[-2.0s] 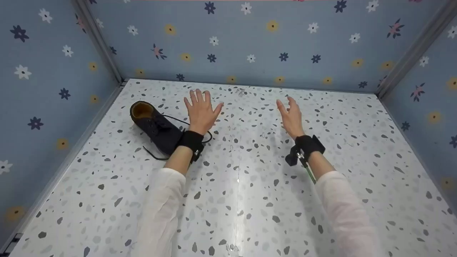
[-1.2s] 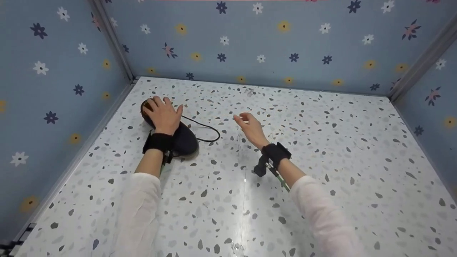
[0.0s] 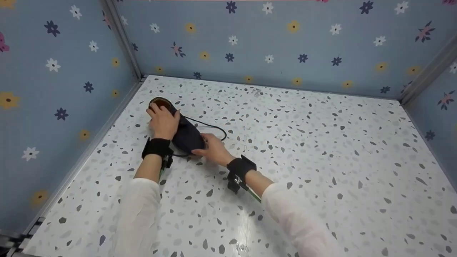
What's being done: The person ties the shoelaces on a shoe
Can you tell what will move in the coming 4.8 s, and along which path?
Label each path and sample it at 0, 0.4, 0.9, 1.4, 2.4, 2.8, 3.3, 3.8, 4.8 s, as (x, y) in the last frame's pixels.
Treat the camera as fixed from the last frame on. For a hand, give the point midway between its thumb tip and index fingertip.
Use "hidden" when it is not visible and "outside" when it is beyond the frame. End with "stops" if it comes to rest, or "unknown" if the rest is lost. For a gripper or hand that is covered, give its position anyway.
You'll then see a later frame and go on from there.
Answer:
dark navy lace-up shoe: (179, 129) (179, 129) (182, 128) (198, 126) (209, 125) (210, 126) (220, 128) (231, 131) (239, 134)
left hand: (165, 105) (165, 106) (169, 107) (186, 105) (191, 97) (191, 97) (200, 99) (211, 102) (212, 99)
right hand: (192, 139) (191, 139) (195, 140) (210, 140) (220, 136) (222, 137) (234, 139) (245, 142) (258, 142)

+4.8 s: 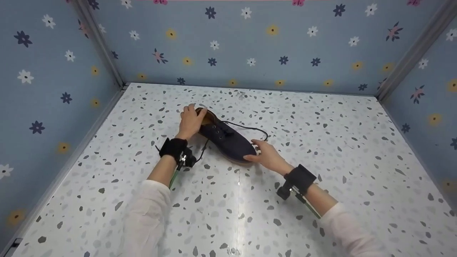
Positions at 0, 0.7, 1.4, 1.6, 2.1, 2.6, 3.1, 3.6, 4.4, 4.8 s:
dark navy lace-up shoe: (224, 138) (226, 139) (227, 143) (227, 142) (226, 143) (229, 144) (231, 148) (233, 149) (237, 151) (240, 153)
left hand: (195, 104) (197, 111) (191, 127) (190, 126) (192, 121) (196, 128) (202, 145) (207, 137) (218, 144) (223, 150)
right hand: (244, 145) (243, 147) (253, 141) (254, 139) (252, 148) (251, 144) (253, 133) (244, 146) stops

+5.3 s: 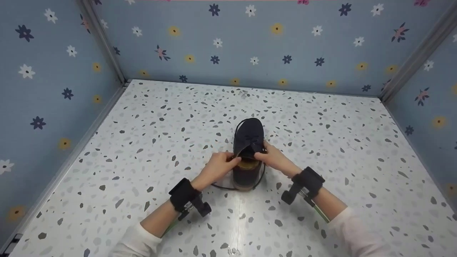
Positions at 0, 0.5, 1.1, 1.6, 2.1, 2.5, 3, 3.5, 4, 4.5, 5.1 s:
dark navy lace-up shoe: (248, 153) (251, 153) (252, 153) (256, 153) (260, 152) stops
left hand: (234, 158) (239, 161) (238, 147) (242, 146) (246, 146) (249, 145) (244, 141) (242, 138) (227, 144) (204, 140) (180, 145)
right hand: (253, 143) (256, 143) (261, 150) (262, 152) (266, 152) (269, 151) (277, 148) (273, 151) (272, 151) (272, 151) (276, 150)

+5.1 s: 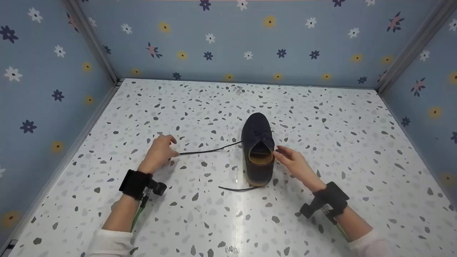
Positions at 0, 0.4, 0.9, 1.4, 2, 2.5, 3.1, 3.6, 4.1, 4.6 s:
left hand: (174, 145) (221, 140) (250, 138) (251, 140) (251, 140) (250, 140) (247, 137) (245, 140) (244, 128) (253, 127)
right hand: (272, 146) (271, 147) (268, 148) (281, 145) (303, 132) (291, 135) (287, 129) (279, 136) (279, 141) (277, 144)

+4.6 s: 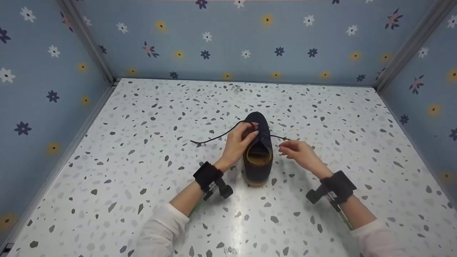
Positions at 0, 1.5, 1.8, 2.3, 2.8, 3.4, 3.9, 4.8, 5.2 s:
right hand: (275, 144) (273, 124) (271, 119) (269, 119) unknown

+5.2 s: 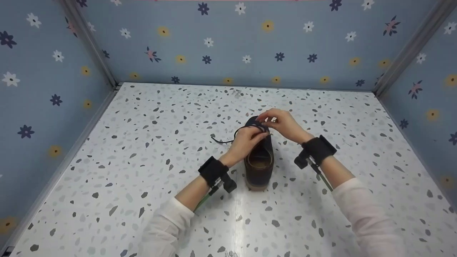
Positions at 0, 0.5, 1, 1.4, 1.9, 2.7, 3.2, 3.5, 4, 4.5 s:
right hand: (256, 119) (249, 123) (250, 123) (252, 117) (257, 106) (275, 95) (282, 101) (283, 103) (280, 106) (278, 113)

